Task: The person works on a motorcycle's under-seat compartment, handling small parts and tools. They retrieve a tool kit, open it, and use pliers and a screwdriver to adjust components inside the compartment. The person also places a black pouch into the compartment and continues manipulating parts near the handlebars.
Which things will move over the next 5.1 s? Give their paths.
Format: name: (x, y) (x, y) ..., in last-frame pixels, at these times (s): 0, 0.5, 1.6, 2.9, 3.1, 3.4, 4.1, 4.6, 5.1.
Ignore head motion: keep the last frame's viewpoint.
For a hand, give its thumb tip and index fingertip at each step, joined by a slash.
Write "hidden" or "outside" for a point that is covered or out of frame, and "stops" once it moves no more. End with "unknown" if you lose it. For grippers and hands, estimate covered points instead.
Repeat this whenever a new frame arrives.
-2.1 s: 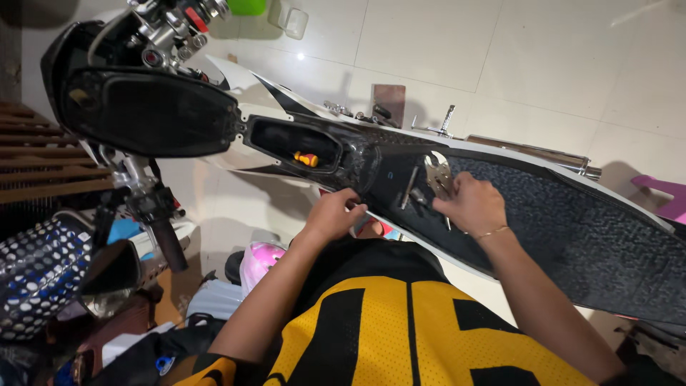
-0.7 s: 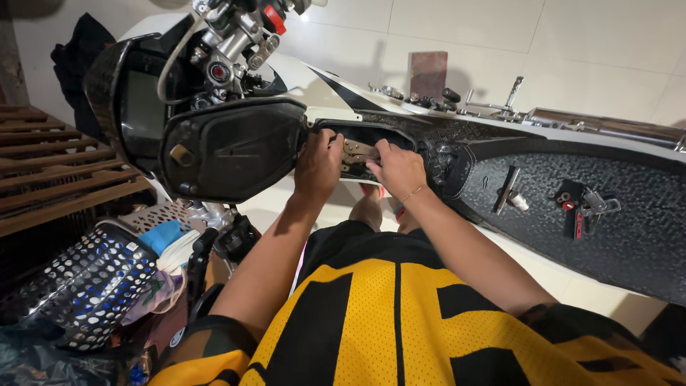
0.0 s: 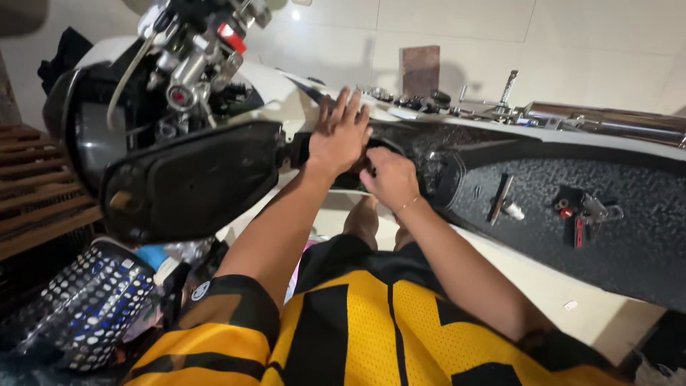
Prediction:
metal locking pliers: hidden hidden (377, 120) (348, 160) (347, 167) (347, 158) (325, 231) (323, 228) (325, 222)
short silver socket: (513, 211) (513, 211) (513, 211) (518, 197) (487, 195) (539, 194) (350, 167) (327, 167) (328, 164)
left hand: (367, 128)/(364, 105) (369, 133)/(365, 110) (377, 117)/(374, 104) (351, 193)/(330, 173) (346, 168)/(318, 167) (342, 154)/(342, 163) (304, 235)/(308, 238) (301, 229)/(307, 238) (300, 224)/(310, 227)
right hand: (363, 171)/(367, 157) (372, 162)/(374, 155) (384, 107)/(391, 93) (526, 204)/(536, 205) (493, 198)/(501, 192) (549, 199)/(550, 197) (355, 172)/(359, 165) (338, 169)/(338, 164) (340, 166)/(345, 163)

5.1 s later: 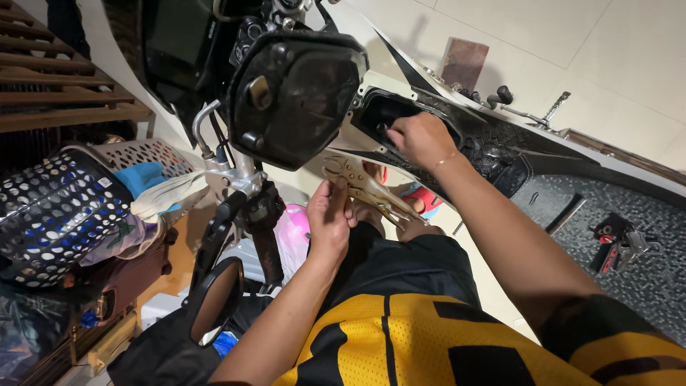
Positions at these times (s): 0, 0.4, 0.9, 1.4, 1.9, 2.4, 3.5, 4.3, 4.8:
metal locking pliers: (364, 187) (369, 184) (385, 159) (369, 156) (366, 183) (372, 182) (375, 180) stops
dark metal tube wrench: (566, 214) (566, 214) (566, 214) (566, 214) (580, 184) (429, 141) (418, 99) (414, 111) hidden
left hand: (341, 181)/(349, 187) (348, 177)/(349, 192) (367, 149)/(364, 163) (352, 152)/(350, 166) (346, 174)/(350, 185) (350, 175)/(358, 180) (355, 174)/(359, 185) stops
right hand: (388, 135)/(393, 135) (381, 132)/(397, 136) (397, 133)/(406, 138) (546, 218)/(568, 219) (558, 188)/(568, 196) (425, 150)/(435, 147) (420, 118)/(428, 110) (410, 148)/(409, 111) (407, 151)/(412, 111)

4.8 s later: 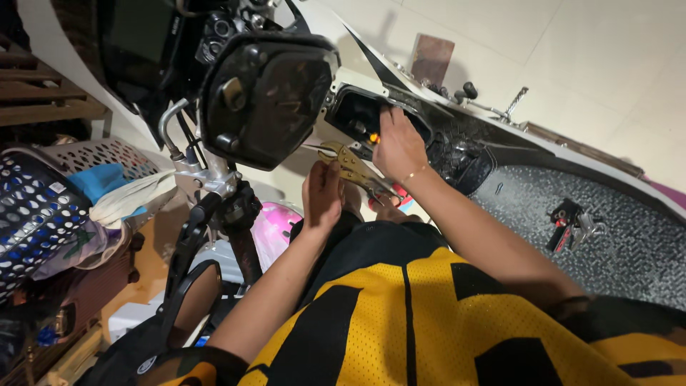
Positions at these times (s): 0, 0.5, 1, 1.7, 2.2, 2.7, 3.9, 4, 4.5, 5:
metal locking pliers: (353, 168) (359, 171) (357, 166) (358, 163) (360, 162) (356, 164) (363, 178) (358, 180) (360, 184) (362, 186)
small metal ring nut: (561, 214) (561, 214) (561, 214) (561, 214) (561, 214) hidden hidden hidden (550, 214) (403, 154)
left hand: (337, 163)/(338, 175) (339, 161)/(338, 176) (339, 159)/(340, 173) (340, 159)/(342, 173) (344, 156)/(344, 172) (346, 161)/(344, 170) (344, 170)/(345, 184) (337, 170)/(339, 185) (337, 175)/(340, 185) (346, 181)/(346, 186)
right hand: (381, 142)/(384, 103) (384, 150)/(379, 107) (383, 144)/(391, 113) (388, 142)/(391, 118) (403, 151)/(396, 139) (395, 153)/(389, 148) (520, 222)/(528, 226) (521, 222)/(529, 224) (536, 216)/(542, 212) (400, 162)/(404, 158)

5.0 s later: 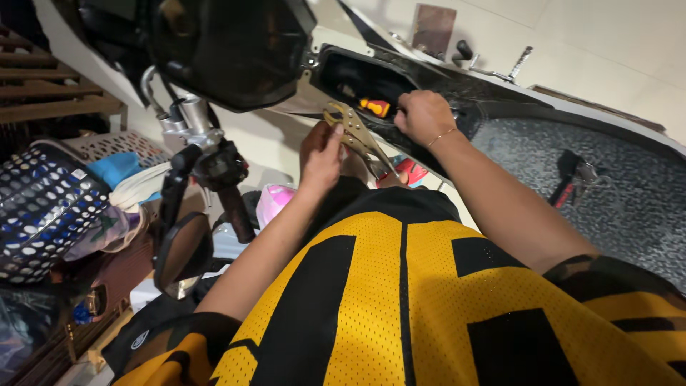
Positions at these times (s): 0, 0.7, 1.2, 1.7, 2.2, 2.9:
metal locking pliers: (357, 134) (348, 132) (360, 135) (379, 134) (360, 134) (371, 136)
small wire clip: (498, 129) (498, 129) (512, 150) (524, 168) (435, 102) (455, 99)
left hand: (340, 128)/(341, 135) (332, 125)/(332, 142) (343, 127)/(346, 136) (361, 121)/(357, 136) (344, 127)/(346, 141) (355, 128)/(355, 140)
right hand: (398, 114)/(402, 110) (380, 104)/(379, 98) (553, 121)/(558, 114) (503, 164)/(510, 155) (425, 109)/(428, 105) (450, 103)/(454, 101)

